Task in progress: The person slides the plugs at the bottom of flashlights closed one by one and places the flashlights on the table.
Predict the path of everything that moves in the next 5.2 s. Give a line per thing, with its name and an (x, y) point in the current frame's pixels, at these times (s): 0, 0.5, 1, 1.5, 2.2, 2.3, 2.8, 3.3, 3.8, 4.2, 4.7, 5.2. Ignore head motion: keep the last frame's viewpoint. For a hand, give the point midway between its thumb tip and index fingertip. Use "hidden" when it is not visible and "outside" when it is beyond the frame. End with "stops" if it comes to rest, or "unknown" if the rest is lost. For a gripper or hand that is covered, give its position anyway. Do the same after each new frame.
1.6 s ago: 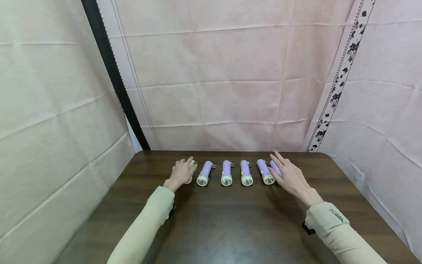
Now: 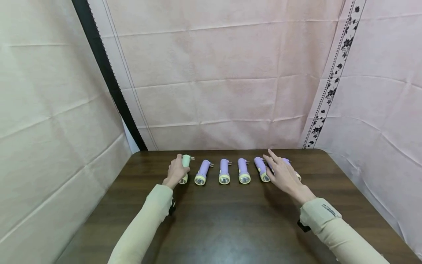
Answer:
mint green flashlight: (185, 169) (188, 170) (193, 171) (198, 172) (202, 173) (203, 173) (207, 173) (210, 174) (213, 173) (214, 173) (216, 173) (216, 176)
left hand: (184, 162) (187, 163) (192, 163) (198, 165) (202, 165) (203, 166) (208, 168) (212, 170) (214, 170) (216, 170) (218, 170) (219, 173)
right hand: (264, 161) (255, 163) (249, 163) (244, 164) (239, 165) (238, 165) (237, 164) (234, 166) (231, 167) (229, 169) stops

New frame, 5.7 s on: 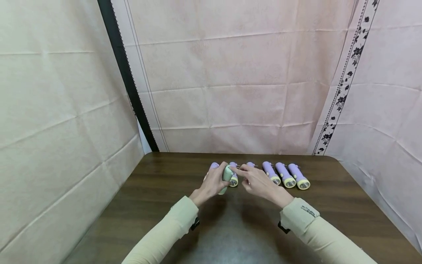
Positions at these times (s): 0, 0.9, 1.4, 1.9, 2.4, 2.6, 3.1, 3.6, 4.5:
mint green flashlight: (226, 180) (211, 190) (207, 199) stops
left hand: (229, 176) (216, 186) (210, 192) (211, 194) (209, 175) (211, 170) (214, 170) (211, 166) (216, 161)
right hand: (236, 174) (240, 175) (246, 172) (248, 172) (251, 172) (255, 172) (257, 174) (253, 170) (251, 166)

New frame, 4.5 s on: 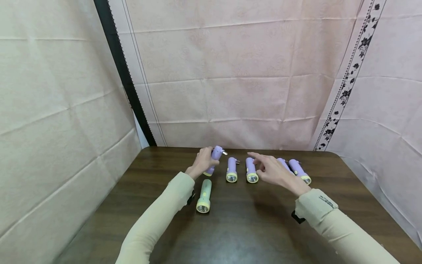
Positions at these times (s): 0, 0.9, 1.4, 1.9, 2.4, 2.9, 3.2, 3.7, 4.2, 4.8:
purple flashlight with yellow rim: (213, 161) (220, 165) (224, 165) (226, 166) (227, 169) (228, 171) (223, 179) (222, 191) (220, 196) (218, 196)
left hand: (215, 156) (222, 161) (226, 164) (228, 165) (229, 167) (231, 167) (229, 168) (229, 176) (226, 185) (228, 183)
right hand: (252, 162) (245, 163) (241, 165) (240, 165) (239, 165) (240, 165) (243, 162) (248, 165) (249, 167) (254, 168)

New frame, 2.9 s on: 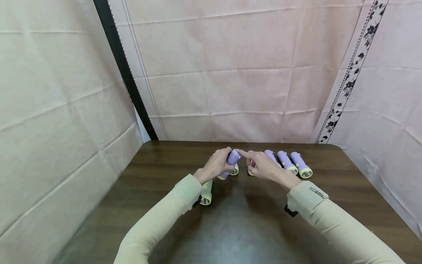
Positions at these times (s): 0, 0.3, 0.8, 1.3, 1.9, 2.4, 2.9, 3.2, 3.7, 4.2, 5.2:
purple flashlight with yellow rim: (229, 164) (224, 172) (224, 184) (222, 189) stops
purple flashlight with yellow rim: (235, 168) (235, 168) (235, 168) (235, 168) (235, 168) (235, 168) (236, 163) (236, 155) (231, 151) (234, 155) (240, 159)
left hand: (232, 160) (230, 161) (230, 169) (228, 177) (229, 176) (236, 160) (236, 160) (234, 153) (230, 148) (233, 152) (240, 158)
right hand: (241, 157) (244, 155) (249, 158) (251, 160) (255, 160) (263, 160) (275, 160) (279, 156) (280, 153) (275, 155) (257, 159)

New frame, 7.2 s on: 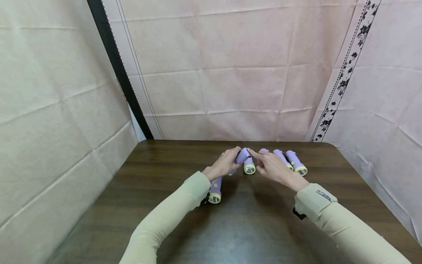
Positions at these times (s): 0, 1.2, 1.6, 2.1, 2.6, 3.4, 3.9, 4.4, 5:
purple flashlight with yellow rim: (239, 160) (232, 181) (231, 188) (229, 189) (233, 188) stops
purple flashlight with yellow rim: (249, 163) (249, 163) (249, 163) (249, 163) (249, 163) (249, 161) (244, 149) (239, 153) (242, 157)
left hand: (240, 158) (236, 172) (235, 179) (237, 183) (247, 159) (251, 156) (246, 147) (241, 151) (244, 155)
right hand: (252, 157) (252, 159) (253, 161) (257, 160) (268, 157) (280, 158) (276, 153) (272, 153) (264, 158)

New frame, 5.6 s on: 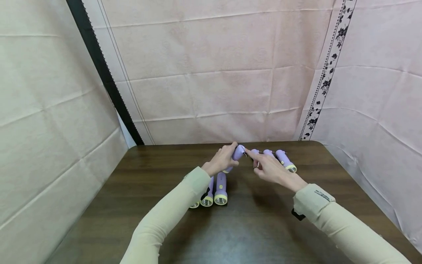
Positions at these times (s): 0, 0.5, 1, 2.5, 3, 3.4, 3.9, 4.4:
purple flashlight with yellow rim: (234, 158) (236, 159) (236, 161) (233, 189) stops
purple flashlight with yellow rim: (256, 157) (256, 157) (256, 157) (256, 157) (256, 157) (267, 159) (261, 155) (251, 151)
left hand: (236, 156) (239, 157) (238, 159) (239, 181) (257, 157) (258, 154) (253, 154) (247, 150)
right hand: (249, 158) (249, 157) (250, 157) (259, 153) (272, 153) (282, 154) (281, 155) (276, 153)

